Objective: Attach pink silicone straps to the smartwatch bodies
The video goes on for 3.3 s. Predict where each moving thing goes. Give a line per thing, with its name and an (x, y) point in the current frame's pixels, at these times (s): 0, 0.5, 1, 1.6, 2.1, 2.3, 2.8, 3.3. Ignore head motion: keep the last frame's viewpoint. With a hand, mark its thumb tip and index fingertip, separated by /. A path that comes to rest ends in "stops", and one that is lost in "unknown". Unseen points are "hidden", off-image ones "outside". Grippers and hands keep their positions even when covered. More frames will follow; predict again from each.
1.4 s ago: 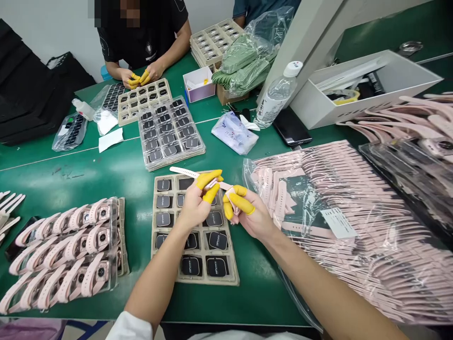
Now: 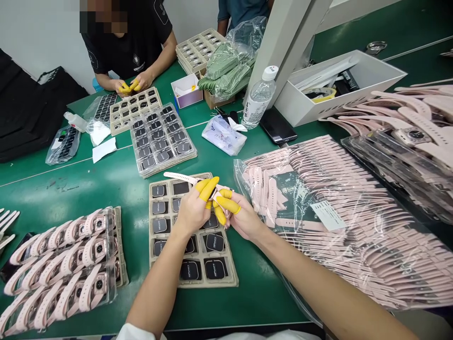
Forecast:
smartwatch body: (212, 193) (214, 196) (200, 195) (188, 204) (196, 216) (193, 214) hidden hidden
pink silicone strap half: (219, 198) (220, 200) (221, 209) (213, 207) (231, 217) (228, 216) (214, 198) (206, 197)
left hand: (207, 196)/(218, 179) (209, 197)/(222, 182) (202, 197)/(215, 184) (193, 198)/(211, 195) (206, 210)/(211, 211) (202, 211)/(212, 213) (174, 190)/(180, 176) (173, 193)/(177, 172)
right hand: (215, 198)/(218, 207) (216, 202)/(220, 209) (217, 212)/(213, 204) (218, 210)/(216, 204) (219, 213)/(219, 205) (218, 210)/(218, 202) (213, 197)/(210, 192) (208, 197)/(202, 192)

